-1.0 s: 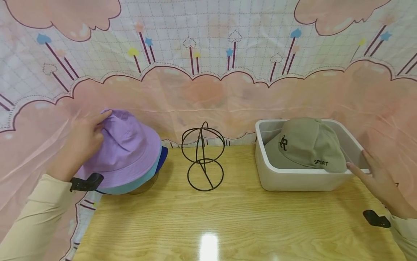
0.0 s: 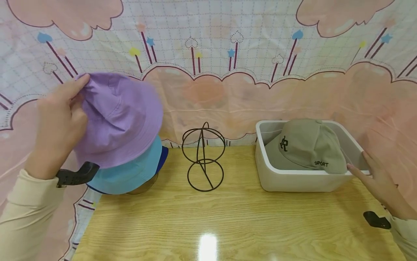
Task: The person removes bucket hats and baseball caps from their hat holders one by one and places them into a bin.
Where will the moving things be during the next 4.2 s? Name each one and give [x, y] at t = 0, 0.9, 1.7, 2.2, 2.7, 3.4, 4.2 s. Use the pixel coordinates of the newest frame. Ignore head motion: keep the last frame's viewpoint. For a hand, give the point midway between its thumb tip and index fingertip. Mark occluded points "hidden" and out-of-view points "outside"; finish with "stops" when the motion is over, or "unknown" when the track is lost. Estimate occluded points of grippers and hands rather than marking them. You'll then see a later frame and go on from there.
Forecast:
purple bucket hat: [119, 120] [175, 93] [253, 93] [289, 109] [306, 126] [313, 148] [310, 147]
left hand: [78, 84] [132, 50] [225, 49] [272, 69] [300, 90] [307, 118] [298, 118]

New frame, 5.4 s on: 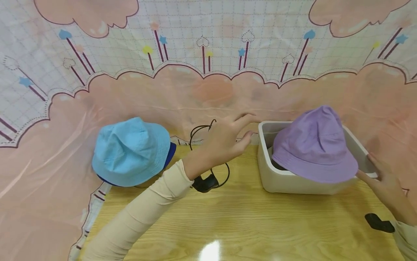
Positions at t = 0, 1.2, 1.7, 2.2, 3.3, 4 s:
light blue bucket hat: [131, 152] [131, 152] [131, 152] [131, 152] [138, 145] [139, 114]
left hand: [252, 126] [176, 136] [159, 138] [137, 132] [110, 125] [99, 89]

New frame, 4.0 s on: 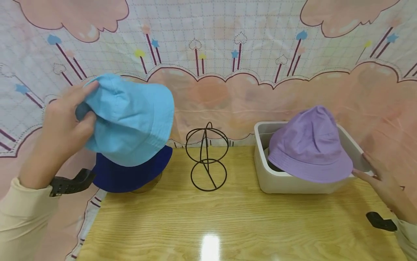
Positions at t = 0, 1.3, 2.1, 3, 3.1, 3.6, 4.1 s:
light blue bucket hat: [128, 119] [228, 80] [291, 91] [314, 140] [313, 140] [306, 137] [306, 137]
left hand: [89, 94] [190, 42] [276, 55] [322, 127] [320, 131] [319, 131] [300, 128]

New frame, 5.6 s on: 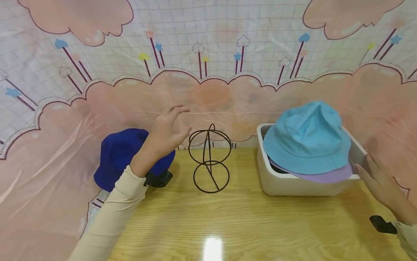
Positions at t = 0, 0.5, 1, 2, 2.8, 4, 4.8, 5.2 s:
navy blue bucket hat: [123, 156] [123, 156] [123, 156] [136, 157] [139, 160] [133, 159] stops
left hand: [187, 119] [154, 125] [134, 136] [113, 135] [117, 134] [107, 134] stops

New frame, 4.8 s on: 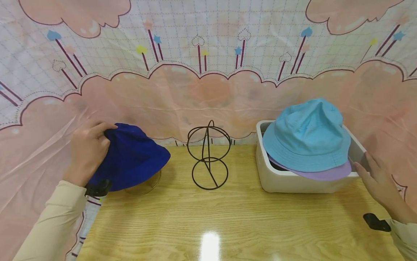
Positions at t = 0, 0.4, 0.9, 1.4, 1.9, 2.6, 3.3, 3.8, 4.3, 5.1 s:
navy blue bucket hat: [129, 157] [131, 158] [134, 167] [131, 167] [128, 162] [130, 163] [132, 167] [137, 168] [138, 159] [139, 162]
left hand: [103, 129] [104, 128] [113, 138] [115, 140] [104, 128] [105, 131] [126, 136] [127, 136] [110, 125] [115, 131]

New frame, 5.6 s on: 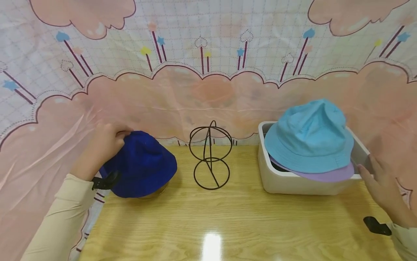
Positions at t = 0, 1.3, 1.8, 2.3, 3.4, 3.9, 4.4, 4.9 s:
navy blue bucket hat: [139, 164] [130, 161] [131, 163] [128, 160] [141, 161] [140, 162] [143, 158] [142, 158]
left hand: [127, 130] [112, 130] [113, 130] [110, 125] [129, 134] [130, 133] [119, 125] [115, 126]

